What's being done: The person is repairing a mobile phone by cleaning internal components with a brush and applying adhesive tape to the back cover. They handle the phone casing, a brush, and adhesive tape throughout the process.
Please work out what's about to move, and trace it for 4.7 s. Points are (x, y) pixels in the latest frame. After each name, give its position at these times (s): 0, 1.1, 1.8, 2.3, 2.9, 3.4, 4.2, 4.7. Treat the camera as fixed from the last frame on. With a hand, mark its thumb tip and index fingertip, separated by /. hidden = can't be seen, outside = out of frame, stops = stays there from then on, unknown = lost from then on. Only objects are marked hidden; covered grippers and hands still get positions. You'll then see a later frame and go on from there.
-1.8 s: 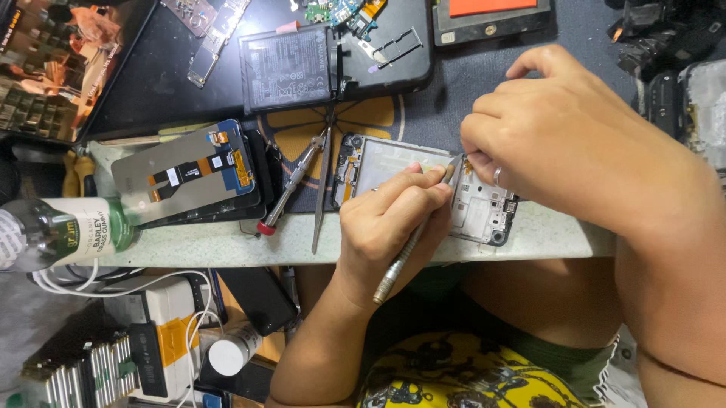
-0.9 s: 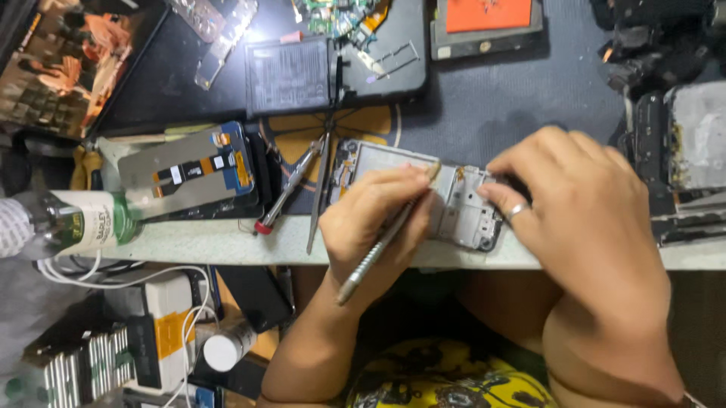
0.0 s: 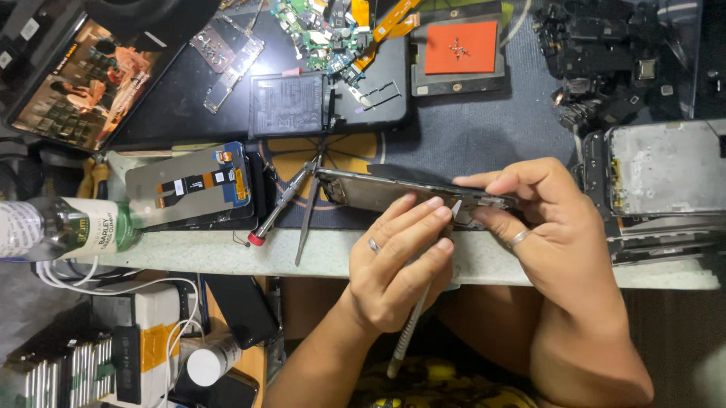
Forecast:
gray phone chassis with black rim: (420, 198) (424, 190) (424, 189) (419, 189) (423, 190) (419, 191) (418, 187) (413, 183)
silver craft knife: (422, 297) (438, 276) (442, 274) (443, 274) (433, 272) (440, 274) (436, 275) (418, 284)
left hand: (445, 244)/(444, 241) (473, 227)/(471, 218) (468, 224)/(472, 213) (468, 229)/(469, 210) (466, 223)/(467, 214) (468, 228)/(471, 214) (465, 225)/(467, 216) (455, 232)/(445, 227)
right hand: (482, 212)/(497, 189) (489, 193)/(481, 168) (487, 197)/(477, 172) (486, 195)/(478, 171) (482, 194)/(474, 174) (479, 198)/(471, 178) (476, 198)/(470, 184) (475, 202)/(483, 186)

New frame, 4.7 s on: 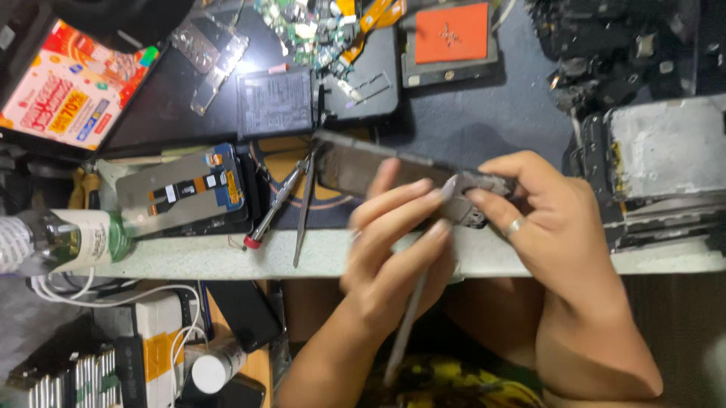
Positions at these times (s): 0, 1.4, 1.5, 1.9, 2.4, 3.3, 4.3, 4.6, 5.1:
gray phone chassis with black rim: (411, 181) (431, 181) (432, 181) (423, 183) (421, 188) (428, 193) (441, 208) (441, 213) (443, 230)
silver craft knife: (420, 283) (486, 300) (485, 293) (468, 293) (425, 304) (402, 296) (433, 283) (438, 281) (378, 296)
left hand: (455, 228)/(443, 224) (471, 233)/(464, 220) (472, 225)/(469, 215) (447, 224)/(462, 209) (448, 226)/(443, 189) (414, 192)/(408, 180) (434, 199)/(436, 174) (435, 206)/(438, 181) (420, 215)/(407, 190)
right hand: (475, 196)/(482, 180) (479, 219)/(496, 194) (474, 212)/(494, 188) (478, 219)/(492, 197) (469, 213)/(487, 193) (483, 212)/(497, 195) (499, 196)/(494, 172) (491, 203)/(486, 179) (498, 209)/(487, 188)

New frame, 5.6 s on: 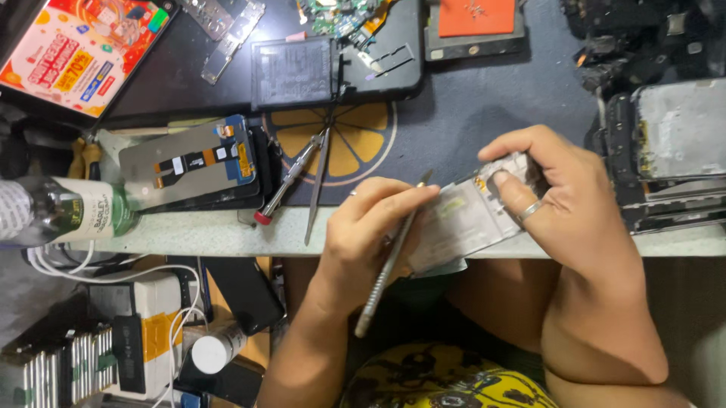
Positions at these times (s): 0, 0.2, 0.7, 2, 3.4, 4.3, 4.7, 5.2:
silver craft knife: (394, 254) (399, 257) (402, 255) (409, 254) (421, 249) (428, 254) (424, 254) (420, 263)
left hand: (419, 228)/(427, 190) (425, 218)/(431, 193) (431, 225)/(430, 208) (430, 223)/(431, 202) (440, 216)/(446, 191) (447, 216)/(451, 188) (445, 218)/(447, 193) (435, 233)/(443, 206)
right hand: (500, 179)/(493, 153) (491, 176)/(492, 140) (474, 187)/(470, 170) (485, 172)/(475, 168) (478, 183)/(474, 170) (481, 186)/(475, 172) (479, 186)/(475, 174) (488, 192)/(468, 171)

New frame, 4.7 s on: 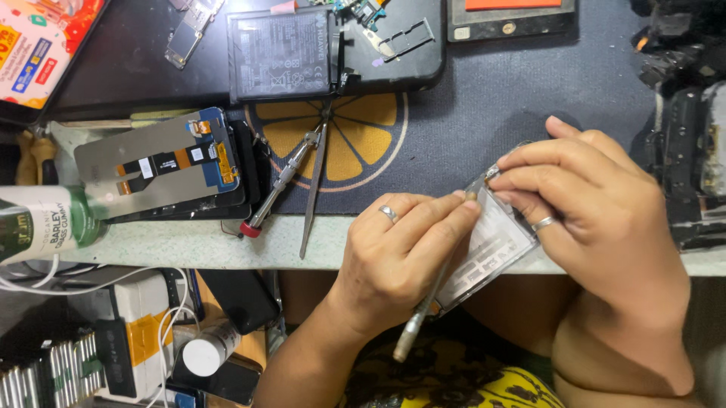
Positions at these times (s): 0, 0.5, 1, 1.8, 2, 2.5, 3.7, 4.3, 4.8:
silver craft knife: (438, 275) (433, 285) (434, 285) (435, 281) (434, 280) (433, 279) (433, 275) (426, 282) (415, 288)
left hand: (463, 231)/(469, 204) (450, 248)/(462, 219) (450, 240)/(462, 215) (451, 241)/(464, 214) (453, 241)/(463, 214) (451, 238)/(461, 214) (454, 237)/(462, 218) (446, 244)/(459, 221) (448, 226)/(447, 220)
right hand: (503, 189)/(500, 177) (512, 197)/(490, 171) (529, 191)/(517, 182) (517, 174)/(516, 167) (517, 183)/(483, 159) (516, 178)/(491, 164) (499, 170)/(485, 155) (555, 310)/(530, 279) (494, 205)/(492, 145)

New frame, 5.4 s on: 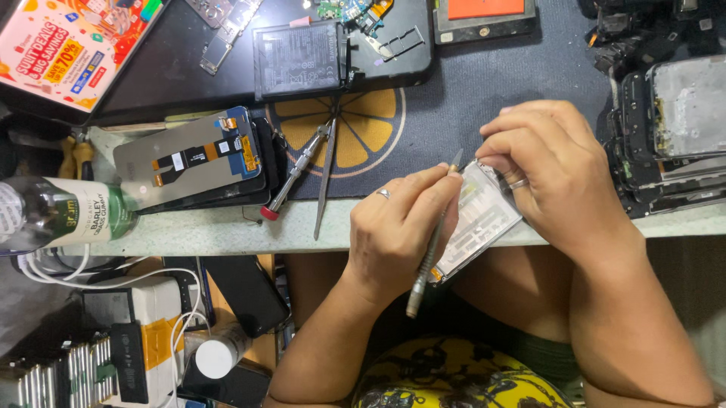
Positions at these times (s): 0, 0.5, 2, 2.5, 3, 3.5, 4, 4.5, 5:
gray phone chassis with black rim: (479, 209) (493, 166) (488, 110) (482, 143) (472, 158) (459, 171) (462, 165) (457, 164) (454, 165)
silver craft knife: (433, 238) (430, 237) (453, 205) (427, 233) (422, 246) (415, 258) (439, 272) (446, 257) (441, 259)
left hand: (451, 193)/(452, 177) (444, 197)/(454, 165) (471, 146)/(485, 110) (459, 185)/(473, 158) (455, 195)/(469, 164) (457, 205)/(457, 196) (477, 215)/(476, 203) (478, 202)/(483, 192) (478, 199)/(482, 192)
right hand: (491, 159)/(495, 151) (502, 149)/(538, 104) (528, 115)/(505, 118) (510, 188)/(565, 121) (494, 162)/(502, 138) (494, 173)/(503, 156) (504, 162)/(511, 150) (506, 157)/(509, 145) (500, 166)/(507, 144)

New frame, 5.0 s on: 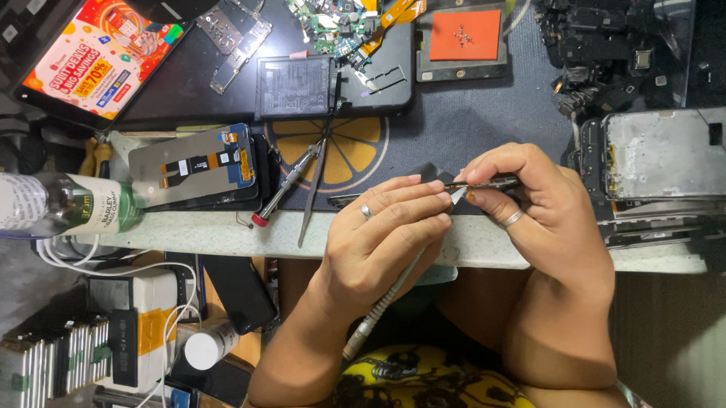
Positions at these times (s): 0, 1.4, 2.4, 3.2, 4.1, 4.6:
left hand: (443, 223)/(442, 218) (442, 239)/(441, 224) (443, 234)/(441, 229) (447, 229)/(447, 224) stops

